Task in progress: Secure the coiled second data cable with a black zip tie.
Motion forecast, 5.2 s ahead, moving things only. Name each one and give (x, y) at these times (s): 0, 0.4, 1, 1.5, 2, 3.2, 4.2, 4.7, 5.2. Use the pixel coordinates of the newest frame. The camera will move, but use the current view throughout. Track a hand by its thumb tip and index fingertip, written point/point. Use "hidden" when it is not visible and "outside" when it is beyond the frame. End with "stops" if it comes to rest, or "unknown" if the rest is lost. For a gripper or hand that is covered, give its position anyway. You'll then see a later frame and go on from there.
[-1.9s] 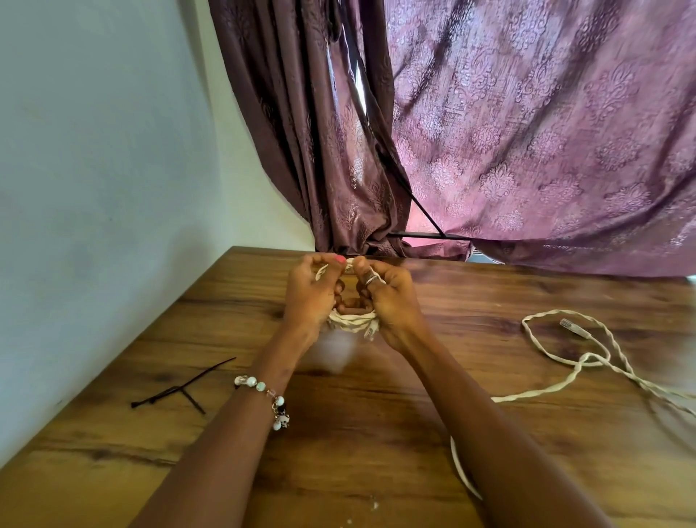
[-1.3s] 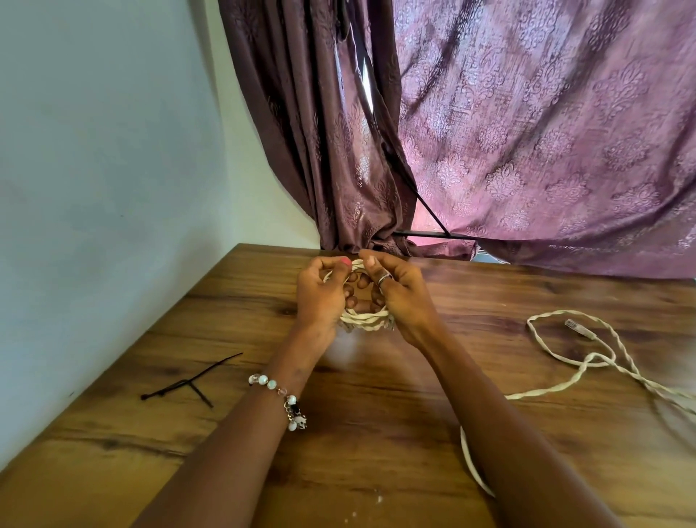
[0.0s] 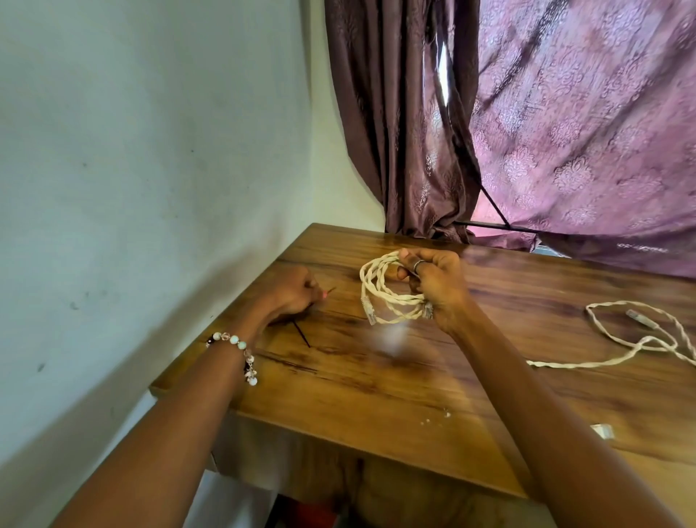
coiled white data cable: (391, 288) (406, 276) (446, 280) (440, 285) (446, 289) (443, 289) (442, 282) (439, 280) (440, 286)
black zip tie: (315, 298) (341, 242) (437, 252) (437, 258) (443, 256) (451, 253) (464, 245) (460, 247) (456, 254)
left hand: (329, 294)/(316, 302) (348, 233)/(350, 225) (433, 237)/(432, 234) (434, 236)/(424, 237) (429, 231)/(429, 238) (431, 254)/(438, 261) (432, 247)/(446, 243) (420, 223)/(437, 249) (444, 244)/(448, 245)
right hand: (401, 252)/(391, 260) (418, 241)/(407, 249) (450, 250)/(438, 250) (445, 253)/(431, 250) (443, 262)/(438, 256) (451, 248)/(451, 240) (470, 245)/(467, 244) (459, 256)/(459, 242) (456, 255)/(451, 259)

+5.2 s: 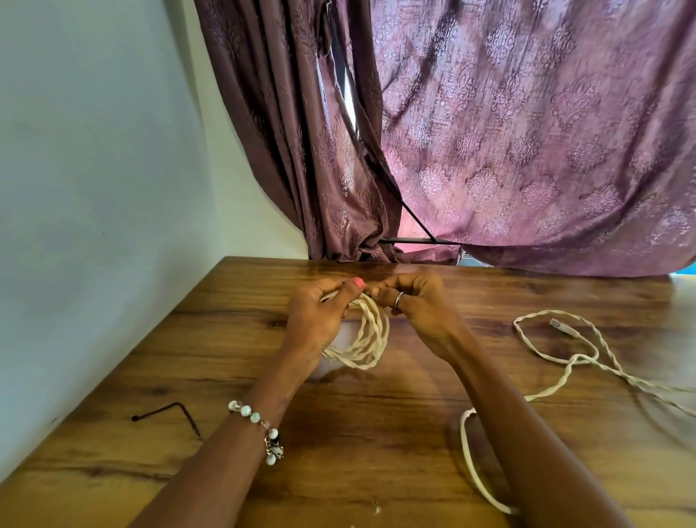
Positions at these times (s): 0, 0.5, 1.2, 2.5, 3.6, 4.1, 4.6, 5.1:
coiled white data cable: (359, 330) (358, 334) (355, 329) (349, 298) (346, 307) (349, 302) (361, 297) (360, 303)
black zip tie: (372, 292) (376, 302) (368, 299) (349, 307) (345, 299) (348, 295) stops
left hand: (359, 279)/(363, 280) (359, 283)/(365, 288) (350, 275)/(356, 284) (321, 264)/(330, 281) (329, 278)/(337, 290) (324, 263)/(333, 277) (339, 258)/(341, 279) (347, 269)/(354, 270)
right hand: (373, 290)/(370, 294) (377, 302)/(377, 312) (379, 310)/(379, 315) (342, 298)/(339, 302) (347, 301)/(339, 302) (357, 312)/(343, 311) (350, 293)/(347, 292) (347, 297)/(343, 296)

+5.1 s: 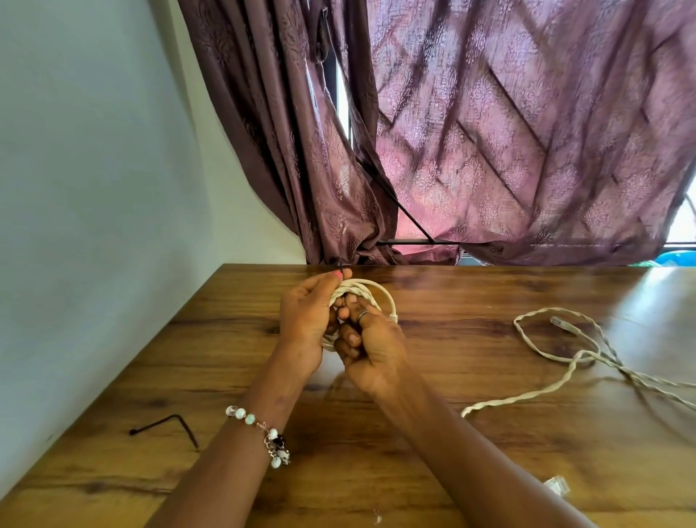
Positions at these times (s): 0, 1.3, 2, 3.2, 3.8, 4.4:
coiled white data cable: (357, 307) (343, 328) (347, 330) (354, 331) (346, 333) (354, 338)
black zip tie: (346, 302) (332, 303) (342, 290) (355, 287) (351, 287) (361, 299)
left hand: (342, 274)/(349, 274) (330, 290)/(333, 294) (341, 287)/(340, 288) (352, 286)/(356, 278) (348, 290)/(353, 283) (349, 287)/(357, 288)
right hand: (343, 302)/(339, 301) (351, 320)/(336, 302) (350, 293)/(345, 282) (362, 287)/(362, 277) (356, 292)/(352, 281) (363, 292)/(355, 286)

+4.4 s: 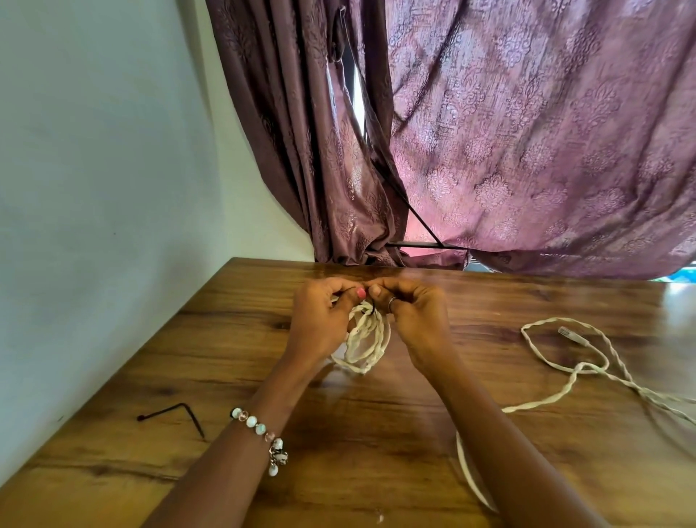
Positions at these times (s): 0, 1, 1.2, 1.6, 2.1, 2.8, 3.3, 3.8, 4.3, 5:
coiled white data cable: (362, 337) (377, 342) (375, 344) (374, 340) (377, 341) (374, 343) (377, 343) (377, 337) (381, 335) (391, 344)
black zip tie: (371, 298) (380, 298) (376, 304) (379, 300) (380, 296) (381, 292) (384, 294) (393, 287) (392, 285) (405, 293)
left hand: (360, 286)/(368, 287) (382, 294)/(387, 286) (378, 293)/(380, 289) (378, 290)/(383, 291) (374, 292)/(381, 296) (382, 298)/(381, 302) (385, 300)/(386, 300) (385, 292)/(385, 288) (384, 289)/(387, 286) (394, 295)/(397, 290)
right hand: (373, 292)/(366, 286) (399, 294)/(386, 287) (394, 292)/(381, 285) (399, 287)/(389, 286) (404, 286)/(391, 281) (412, 267)/(403, 269) (387, 291)/(381, 292) (397, 283)/(389, 285) (395, 279)/(387, 280) (412, 298)/(409, 285)

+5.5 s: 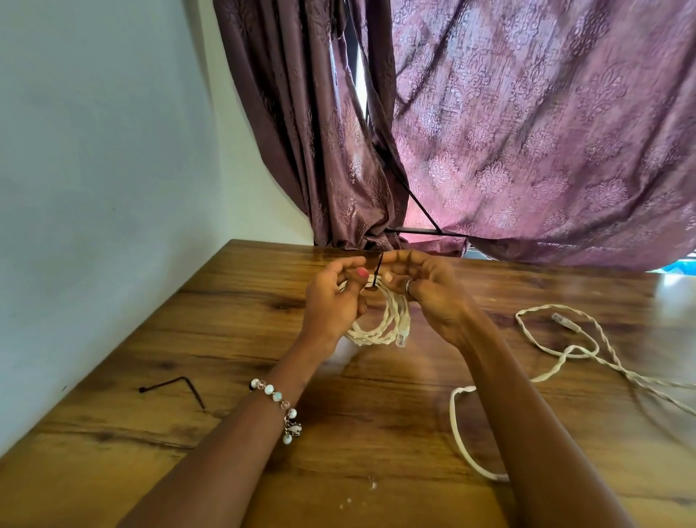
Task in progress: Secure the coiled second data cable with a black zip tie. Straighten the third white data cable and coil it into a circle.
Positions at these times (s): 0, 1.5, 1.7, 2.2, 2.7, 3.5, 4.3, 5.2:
coiled white data cable: (376, 312) outside outside outside outside outside hidden hidden
black zip tie: (377, 271) outside outside outside outside outside hidden hidden
twisted white data cable: (572, 353) (572, 353) (577, 351) (560, 340) (560, 347) (556, 332) (524, 347) (472, 299)
left hand: (362, 268)/(364, 260) outside (683, 399)/(671, 397) (672, 357)/(669, 354) (515, 396)/(477, 359) (409, 277)/(415, 296) (370, 271)/(381, 261) (362, 261)/(370, 275)
right hand: (383, 282)/(380, 262) outside outside outside (601, 368)/(591, 359) (471, 271)/(474, 268) (396, 290)/(385, 277) (447, 285)/(446, 282)

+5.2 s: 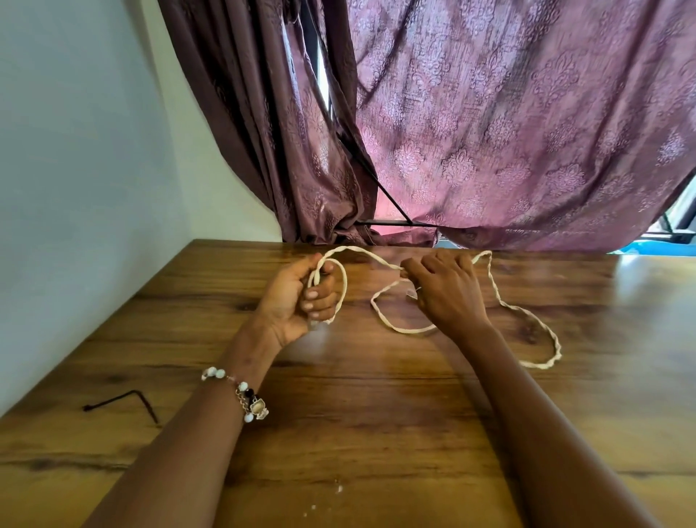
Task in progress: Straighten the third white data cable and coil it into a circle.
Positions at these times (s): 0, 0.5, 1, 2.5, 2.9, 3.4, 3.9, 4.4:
twisted white data cable: (440, 288) (432, 289) (379, 313) (333, 332) (351, 333) (330, 312) (347, 269) (335, 273)
left hand: (325, 256)/(332, 271) (319, 239)/(335, 263) (282, 230)/(299, 248) (298, 234)/(317, 256) (369, 265)/(376, 289) (334, 252)/(339, 272) (306, 235)/(317, 260) (297, 230)/(307, 239)
right hand: (414, 276)/(414, 273) (397, 301)/(386, 286) (360, 306)/(347, 310) (375, 300)/(348, 303) (372, 280)/(383, 260) (409, 226)/(389, 253) (436, 246)/(428, 250) (380, 292)/(363, 274)

